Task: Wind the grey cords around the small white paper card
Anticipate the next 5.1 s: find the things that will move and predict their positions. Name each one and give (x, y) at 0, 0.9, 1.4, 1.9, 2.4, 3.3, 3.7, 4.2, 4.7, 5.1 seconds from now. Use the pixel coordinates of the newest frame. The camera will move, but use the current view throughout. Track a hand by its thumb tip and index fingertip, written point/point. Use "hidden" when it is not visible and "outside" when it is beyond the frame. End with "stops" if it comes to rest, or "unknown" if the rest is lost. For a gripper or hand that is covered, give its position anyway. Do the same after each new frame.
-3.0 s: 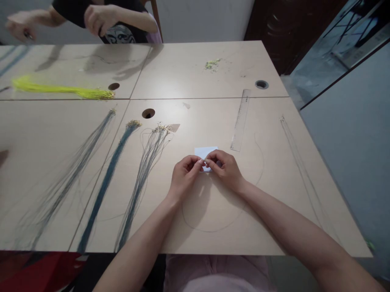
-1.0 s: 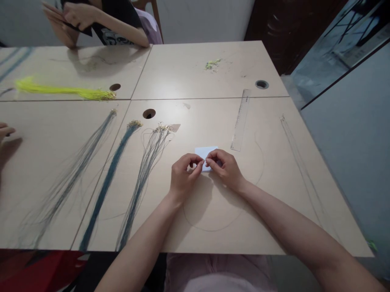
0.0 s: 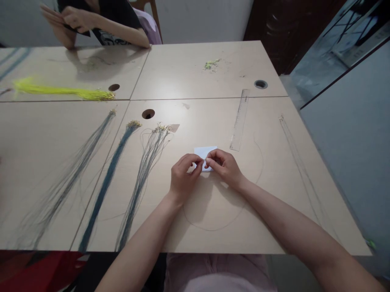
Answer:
left hand: (201, 163)/(203, 165) (200, 164)/(203, 164) (202, 164)/(203, 163) (200, 161)/(196, 163) (188, 157)/(184, 162) (178, 153)/(177, 161) (194, 160)/(191, 159) (200, 164)/(204, 159) (201, 164)/(205, 162) (201, 165)/(207, 161)

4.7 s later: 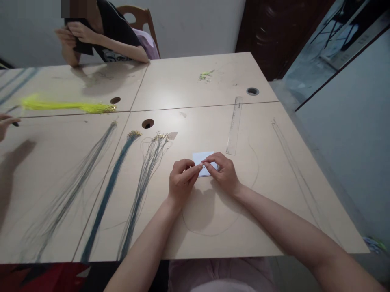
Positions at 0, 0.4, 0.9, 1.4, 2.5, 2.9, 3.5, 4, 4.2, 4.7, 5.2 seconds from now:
right hand: (206, 165)/(203, 165) (207, 163)/(205, 166) (208, 162)/(206, 165) (209, 160)/(206, 162) (210, 160)/(206, 163) (209, 161)/(206, 162) (210, 162)/(208, 165) (210, 163)/(206, 162) (210, 163)/(206, 163) (209, 166)/(206, 167) (212, 163)/(211, 166)

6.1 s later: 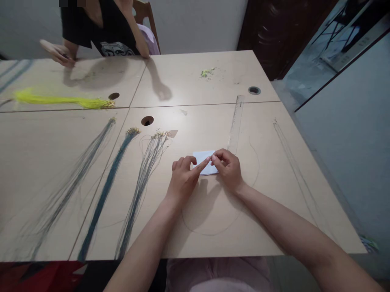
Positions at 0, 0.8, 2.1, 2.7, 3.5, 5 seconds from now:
left hand: (197, 168)/(209, 159) (199, 170)/(212, 161) (203, 171)/(208, 157) (201, 171)/(208, 159) (202, 170)/(205, 157) (198, 168)/(200, 169)
right hand: (214, 158)/(213, 162) (216, 160)/(216, 162) (211, 160)/(211, 161) (210, 160)/(212, 161) (220, 155)/(216, 162) (221, 151)/(217, 147)

